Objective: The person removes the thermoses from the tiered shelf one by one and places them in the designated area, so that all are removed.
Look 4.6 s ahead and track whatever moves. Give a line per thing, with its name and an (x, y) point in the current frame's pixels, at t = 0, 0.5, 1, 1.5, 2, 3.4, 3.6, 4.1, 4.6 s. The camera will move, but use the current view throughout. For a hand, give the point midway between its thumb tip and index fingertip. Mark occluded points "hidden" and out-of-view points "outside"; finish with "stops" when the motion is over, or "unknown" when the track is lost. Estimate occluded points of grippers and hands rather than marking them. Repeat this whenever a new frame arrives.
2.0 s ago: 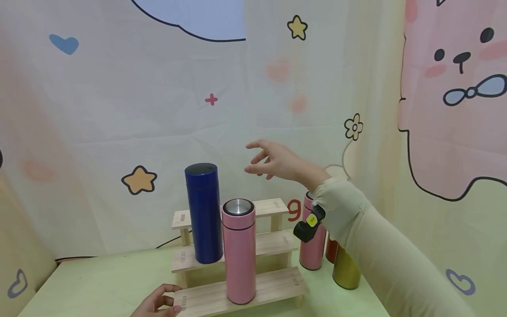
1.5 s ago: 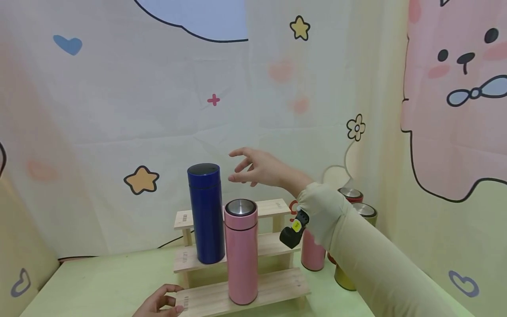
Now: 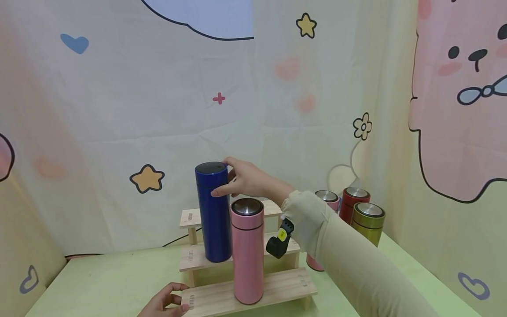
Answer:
dark blue thermos: (215, 212) (223, 200) (238, 187) (256, 177) (282, 179) (331, 217) (331, 225) (330, 242) (328, 248)
right hand: (220, 178) (230, 168) (243, 158) (261, 149) (284, 148) (329, 189) (331, 198) (329, 214) (328, 219)

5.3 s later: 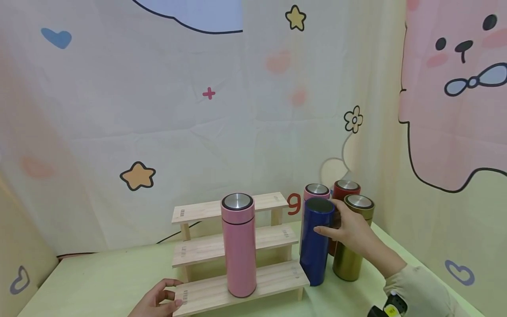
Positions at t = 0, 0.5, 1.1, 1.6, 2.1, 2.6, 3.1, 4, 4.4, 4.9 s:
pink thermos with steel lid: (239, 246) (239, 246) (239, 246) (239, 246) (239, 246) (239, 246) (240, 246) (251, 241) (271, 240) (291, 238)
right hand: (319, 210) (320, 196) (311, 180) (288, 175) (264, 191) (250, 203) (243, 208) (253, 206) (269, 203) (288, 201)

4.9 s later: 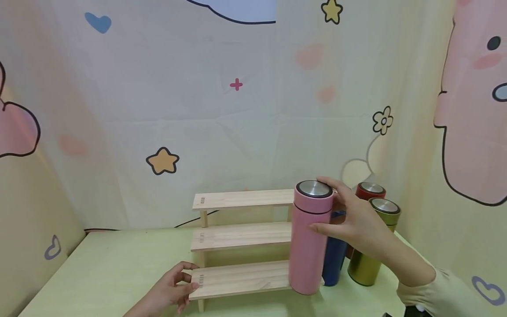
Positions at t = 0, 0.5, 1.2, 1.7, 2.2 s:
pink thermos with steel lid: (309, 238) (332, 245) (359, 253) (361, 257) (365, 262)
right hand: (311, 200) (331, 207) (360, 215) (363, 221) (366, 225)

